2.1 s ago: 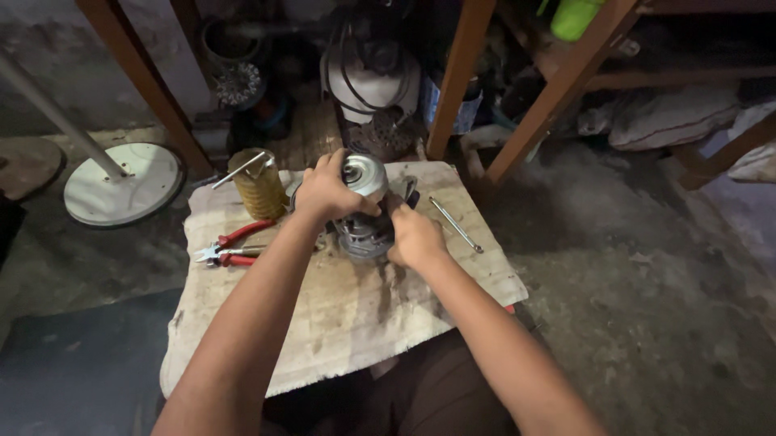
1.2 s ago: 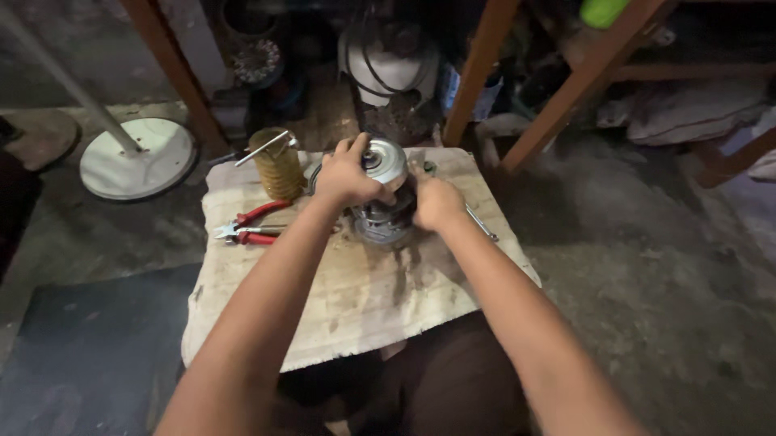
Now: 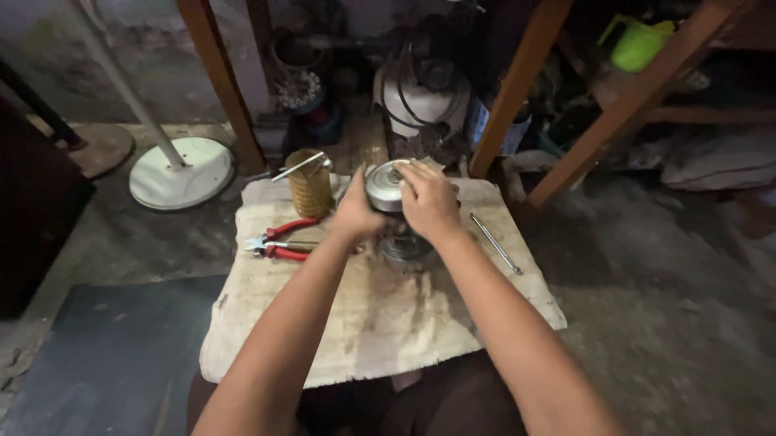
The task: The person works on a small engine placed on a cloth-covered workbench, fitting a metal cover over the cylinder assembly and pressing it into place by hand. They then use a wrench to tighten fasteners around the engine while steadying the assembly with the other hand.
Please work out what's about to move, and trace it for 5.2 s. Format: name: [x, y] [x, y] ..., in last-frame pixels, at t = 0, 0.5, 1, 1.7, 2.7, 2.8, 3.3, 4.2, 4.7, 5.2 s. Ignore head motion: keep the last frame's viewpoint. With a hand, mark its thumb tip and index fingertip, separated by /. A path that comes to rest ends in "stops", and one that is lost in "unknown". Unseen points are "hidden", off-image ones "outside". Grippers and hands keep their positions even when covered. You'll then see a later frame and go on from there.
left hand: [399, 227]/[362, 167] [404, 208]/[375, 160] [400, 208]/[370, 169] [378, 210]/[369, 175] [397, 179]/[388, 181] [389, 179]/[386, 180] [395, 167]/[379, 169] [384, 170]/[389, 174] [403, 166]/[389, 166] [400, 165]/[397, 165]
right hand: [396, 185]/[392, 166] [401, 193]/[395, 184] [402, 178]/[401, 176] [403, 183]/[407, 180] [423, 185]/[428, 180] [410, 191]/[414, 185] [416, 186]/[421, 183] [396, 189]/[404, 187] [419, 193]/[429, 195] [404, 196]/[411, 193]

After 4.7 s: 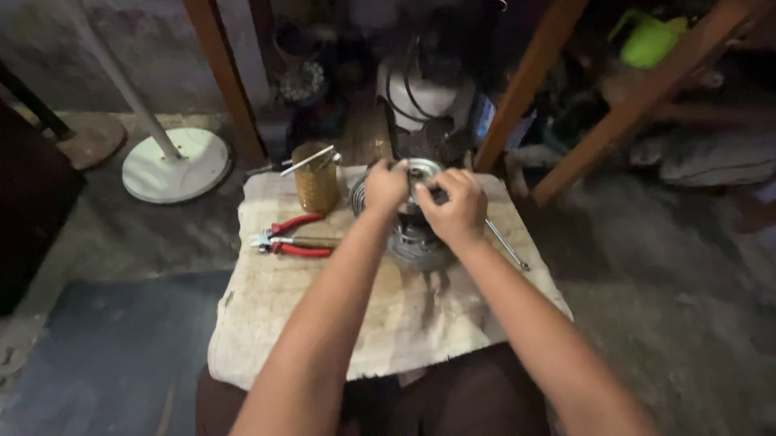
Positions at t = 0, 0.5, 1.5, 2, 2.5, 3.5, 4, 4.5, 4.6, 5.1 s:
left hand: [406, 161]/[390, 160] [403, 159]/[399, 160] [388, 155]/[382, 160] [400, 155]/[392, 159] stops
right hand: [424, 189]/[434, 191] [409, 192]/[416, 189] [405, 180]/[410, 175] [431, 171]/[435, 171] [424, 185]/[432, 185] [413, 194]/[418, 191] [425, 180]/[430, 181] [424, 184]/[433, 184] [432, 176]/[439, 180] [417, 196]/[423, 194]

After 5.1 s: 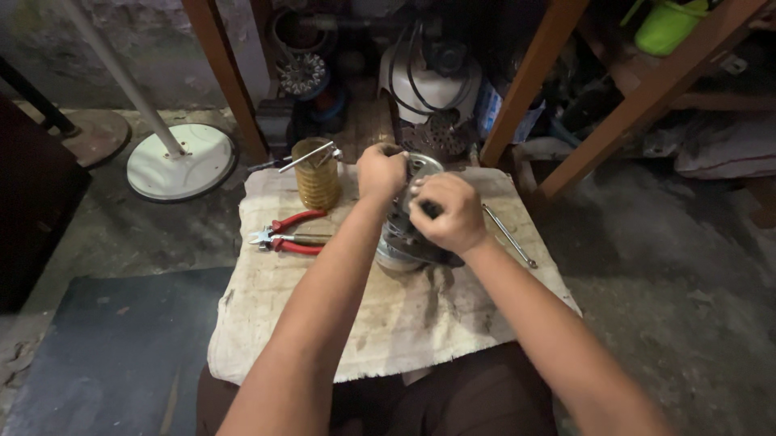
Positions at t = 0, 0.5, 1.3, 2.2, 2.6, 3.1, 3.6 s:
small piece of sandpaper: [416, 187] [415, 186] hidden [432, 178] [435, 177] [417, 202] [419, 194]
right hand: [422, 191]/[427, 188] [415, 191]/[427, 191] [427, 179]/[427, 167] [431, 167]/[439, 169] [436, 164]/[444, 167] [423, 175]/[432, 177] [424, 180]/[437, 181]

